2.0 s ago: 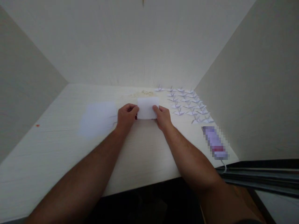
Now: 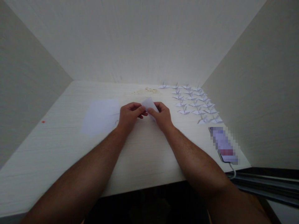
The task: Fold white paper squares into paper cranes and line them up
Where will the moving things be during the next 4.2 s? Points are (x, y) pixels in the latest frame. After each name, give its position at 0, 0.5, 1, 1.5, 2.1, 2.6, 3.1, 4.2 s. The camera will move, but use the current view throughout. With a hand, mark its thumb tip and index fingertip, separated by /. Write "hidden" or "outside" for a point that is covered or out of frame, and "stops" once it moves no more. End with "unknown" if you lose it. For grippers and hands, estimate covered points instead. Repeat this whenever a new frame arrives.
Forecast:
white paper square: (149, 105) (149, 106) (149, 106) (149, 105) (148, 106) (146, 106) (150, 108) (151, 117)
left hand: (146, 107)/(143, 109) (145, 108)/(143, 110) (146, 108)/(143, 111) (146, 108)/(143, 111) (144, 107)/(141, 109) (139, 104)/(135, 107) (142, 106)/(137, 110) (147, 111)/(143, 114)

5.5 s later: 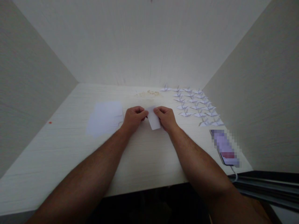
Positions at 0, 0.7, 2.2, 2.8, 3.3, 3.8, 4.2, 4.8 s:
white paper square: (153, 118) (153, 117) (150, 116) (149, 124) (148, 122) (147, 116) (149, 115) (151, 113)
left hand: (148, 112)/(145, 116) (148, 112)/(145, 116) (144, 110)/(141, 113) (150, 113)/(149, 116) (147, 111)/(147, 113) (140, 106)/(142, 109) (145, 108)/(144, 110) (142, 106)/(141, 109)
right hand: (153, 109)/(153, 113) (153, 110)/(154, 115) (153, 109)/(156, 117) (149, 116)/(153, 122) (148, 114)/(154, 122) (151, 112)/(156, 119) (153, 110)/(160, 117) (162, 107)/(161, 111)

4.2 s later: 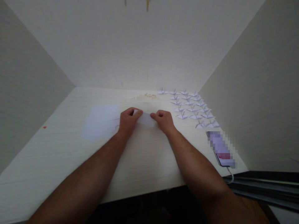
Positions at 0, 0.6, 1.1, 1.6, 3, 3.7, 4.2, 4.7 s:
left hand: (142, 112)/(141, 113) (139, 109)/(139, 112) (142, 111)/(141, 113) (145, 115)/(144, 115) (148, 118)/(146, 117) (148, 118)/(147, 118) (147, 118)/(146, 119) (146, 117)/(144, 118)
right hand: (150, 114)/(157, 120) (158, 111)/(158, 114) (154, 114)/(153, 106) (151, 114)/(152, 114) (150, 115)/(153, 116) stops

